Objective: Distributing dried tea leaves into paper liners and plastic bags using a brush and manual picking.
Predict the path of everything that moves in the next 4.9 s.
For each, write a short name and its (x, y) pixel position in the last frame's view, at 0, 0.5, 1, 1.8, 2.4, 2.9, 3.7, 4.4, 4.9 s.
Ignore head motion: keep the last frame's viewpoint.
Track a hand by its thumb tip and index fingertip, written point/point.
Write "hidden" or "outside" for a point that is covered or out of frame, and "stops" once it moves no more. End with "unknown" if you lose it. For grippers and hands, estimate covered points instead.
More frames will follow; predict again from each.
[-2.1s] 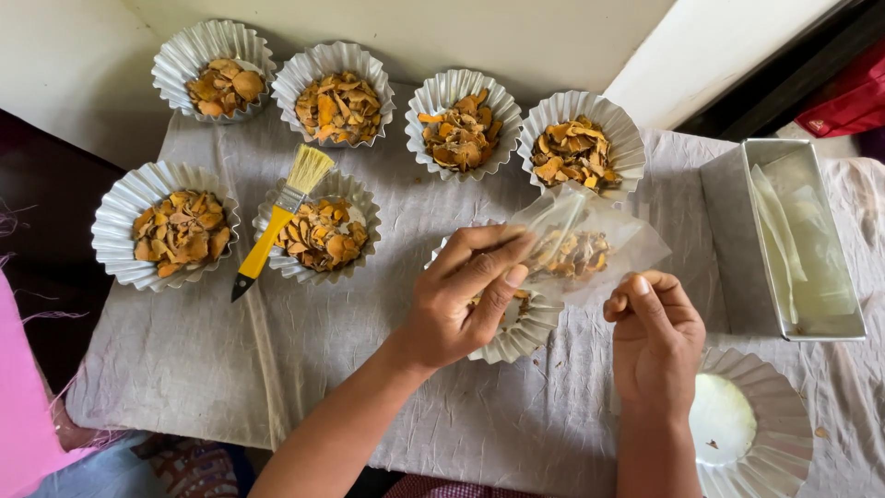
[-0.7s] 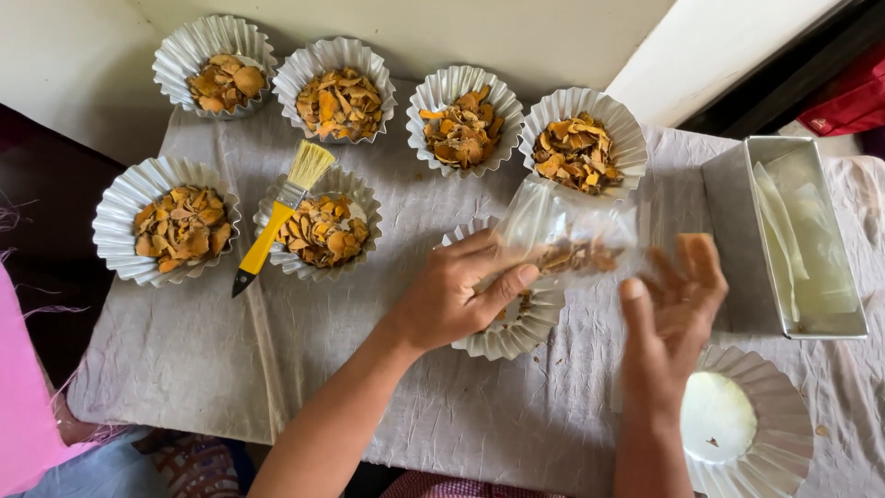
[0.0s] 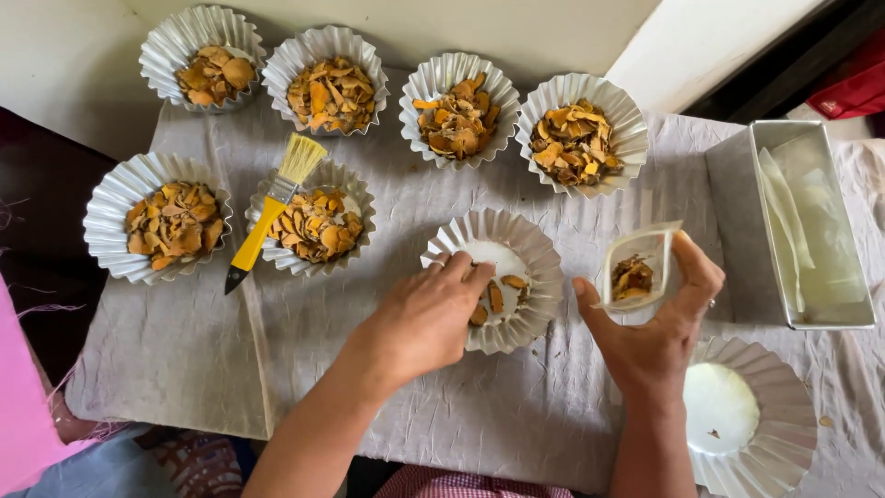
clear plastic zip bag: (636, 273) (612, 271) (568, 279) (584, 283) (617, 271) (611, 272) (599, 271) (582, 277) (591, 275)
left hand: (435, 312)/(486, 263) (460, 285)/(490, 276) (518, 280)/(525, 273) (540, 286)/(591, 220) (481, 293)/(535, 280) (440, 308)/(478, 275) (473, 294)/(496, 288) (541, 272)/(541, 255) (526, 258)/(530, 243)
right hand: (583, 286)/(681, 241) (559, 299)/(644, 234) (536, 307)/(600, 247) (545, 296)/(605, 254) (565, 279)/(662, 247) (557, 286)/(653, 246) (548, 295)/(634, 244) (537, 303)/(615, 253) (545, 302)/(632, 257)

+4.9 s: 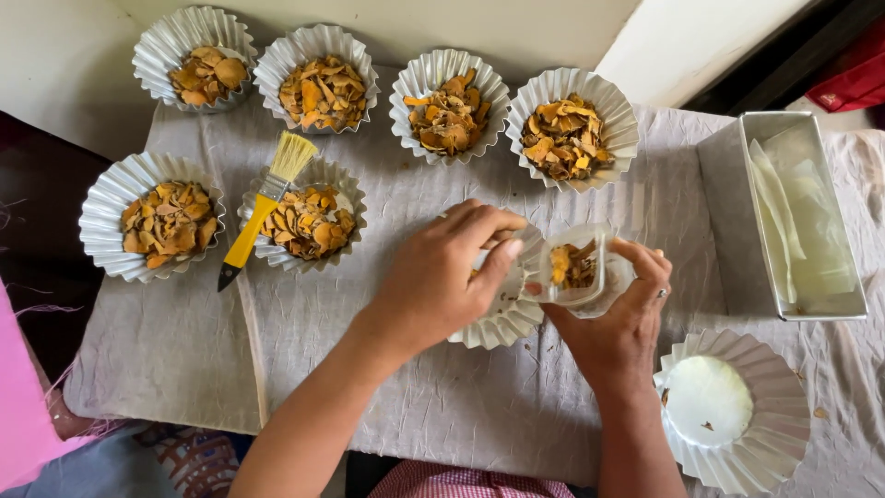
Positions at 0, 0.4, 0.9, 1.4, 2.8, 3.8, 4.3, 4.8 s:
left hand: (512, 252)/(517, 237) (458, 297)/(491, 262) (483, 292)/(510, 277) (486, 291)/(505, 284) (490, 284)/(507, 262) (470, 295)/(493, 273) (485, 301)/(501, 292) (549, 264)/(556, 260)
right hand: (536, 296)/(620, 250) (545, 289)/(629, 246) (545, 290)/(629, 244) (548, 296)/(624, 242) (544, 291)/(629, 243) (542, 300)/(616, 241) (545, 299)/(616, 241) (541, 301)/(598, 243)

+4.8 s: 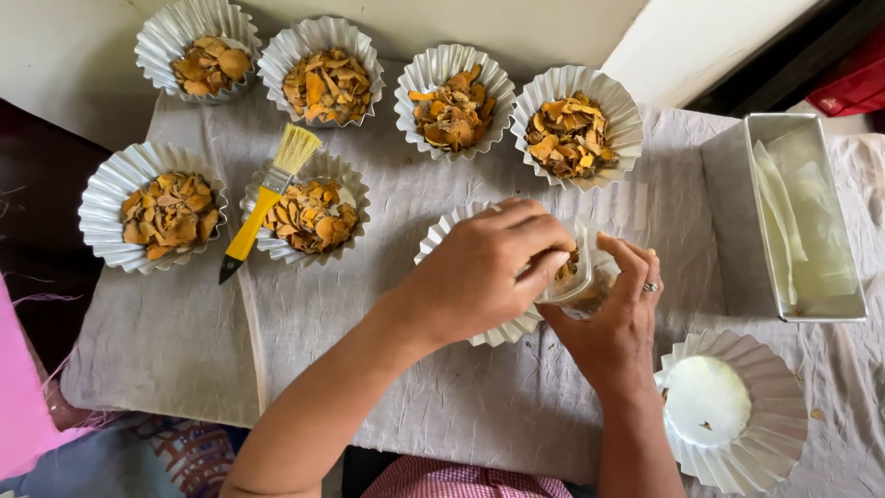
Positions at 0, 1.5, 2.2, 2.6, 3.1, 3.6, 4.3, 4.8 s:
clear plastic zip bag: (581, 270) (589, 259) (577, 265) (587, 265) (574, 329) (574, 373) (588, 459) (616, 487)
left hand: (555, 259)/(562, 256) (477, 271)/(499, 270) (548, 258)/(538, 258) (570, 281)/(555, 249) (539, 336)/(564, 316) (552, 400)/(569, 361) (590, 440)/(559, 432) (590, 481)/(541, 450)
right hand: (543, 298)/(603, 240) (545, 293)/(619, 238) (541, 299)/(611, 238) (548, 300)/(614, 240) (606, 314)/(586, 288) (627, 364)/(595, 331) (590, 443)/(590, 426) (629, 475)/(623, 451)

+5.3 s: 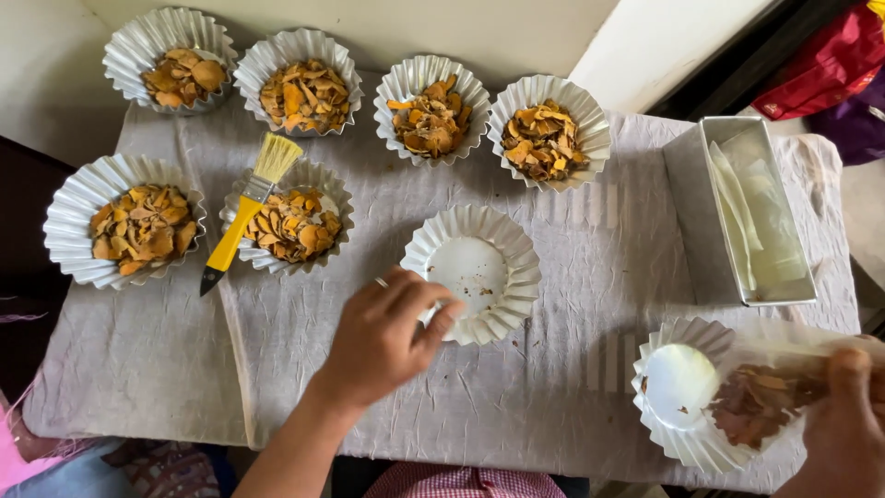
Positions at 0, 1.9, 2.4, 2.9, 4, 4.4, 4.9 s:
clear plastic zip bag: (781, 390) (795, 378) stops
fluted metal tin: (470, 274) (660, 399) hidden hidden (507, 266) (533, 268) (539, 259)
fluted metal tin of dried slices: (289, 219) (289, 219) (289, 219) (289, 219) (327, 235) (412, 236) (419, 228)
yellow-handled brush: (249, 210) (249, 210) (249, 210) (249, 210) (280, 226) (378, 225) (373, 233)
left hand: (459, 311)/(448, 301) (588, 382)/(592, 325) (516, 356)/(520, 303) (402, 288)/(397, 261) (329, 298)/(337, 280) (412, 290)/(418, 282) (351, 254)/(379, 224)
right hand: (839, 348)/(823, 355) (702, 491)/(714, 433) unknown

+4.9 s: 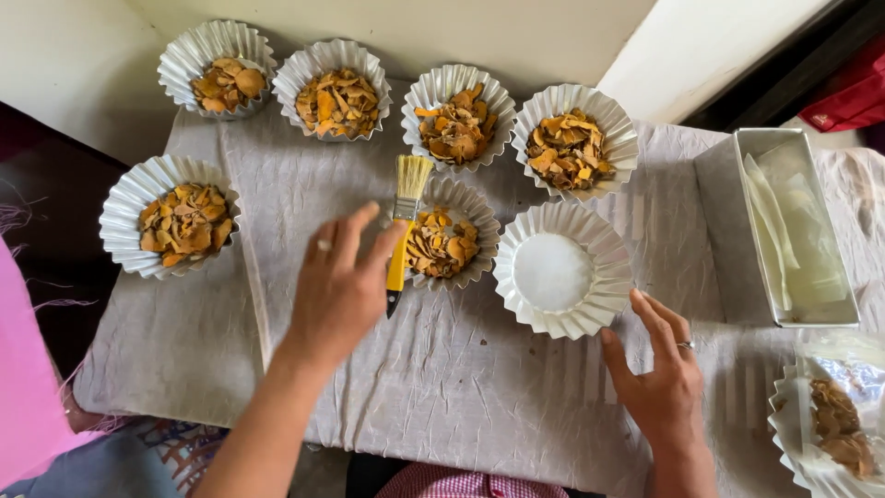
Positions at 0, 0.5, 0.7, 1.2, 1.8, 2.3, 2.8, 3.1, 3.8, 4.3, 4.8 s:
yellow-handled brush: (402, 232) (414, 235) (412, 219) (355, 206) (351, 221) (411, 253) (362, 214) (350, 208) (352, 212) (353, 209) (359, 226)
round tan dried slice: hidden hidden hidden hidden (476, 220) (534, 240) (594, 261) (631, 274) stops
left hand: (380, 252)/(409, 223) (381, 248)/(422, 245) (399, 229)/(422, 221) (375, 202)/(367, 197) (396, 212)/(360, 208) (446, 242)/(435, 228) (392, 208)/(383, 184) (382, 200)/(371, 173) (389, 204)/(378, 178) (388, 203)/(377, 176) (405, 217)/(400, 191)
right hand: (604, 339)/(630, 297) (601, 336)/(619, 304) (604, 335)/(625, 305) (459, 253)/(462, 237) (477, 226)/(473, 202) (497, 238)/(493, 205) (518, 253)/(529, 215) (432, 242)/(435, 224) (458, 231)/(454, 213) (443, 245)/(436, 228) (465, 229)/(464, 212)

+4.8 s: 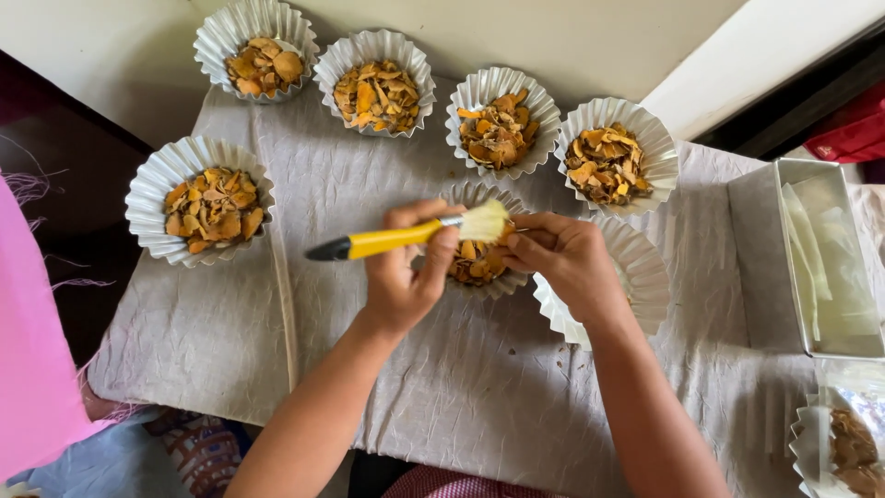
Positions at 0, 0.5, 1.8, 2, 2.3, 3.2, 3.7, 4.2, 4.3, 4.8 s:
yellow-handled brush: (408, 235) (402, 207) (424, 225) (428, 227) (426, 227) (441, 280) (430, 239) (421, 232) (422, 232) (416, 239)
round orange dried slice: (506, 238) (584, 263) (652, 310) (652, 310) (652, 310) (652, 310) (652, 310) (652, 310) (652, 310) hidden
left hand: (457, 229)/(453, 202) (436, 205)/(431, 192) (466, 225)/(463, 210) (467, 227)/(463, 210) (467, 227)/(463, 211) (485, 267)/(486, 249) (466, 235)/(463, 218) (464, 228)/(457, 209) (464, 229)/(459, 212) (461, 238)/(459, 219)
right hand: (508, 243)/(505, 224) (587, 280)/(587, 255) (523, 277)/(534, 254) (517, 272)/(526, 265) (498, 267)/(513, 266) (534, 263)/(532, 254) (626, 295)/(642, 279) (509, 282)/(515, 270) (510, 280)/(515, 267) (527, 269)/(529, 270)

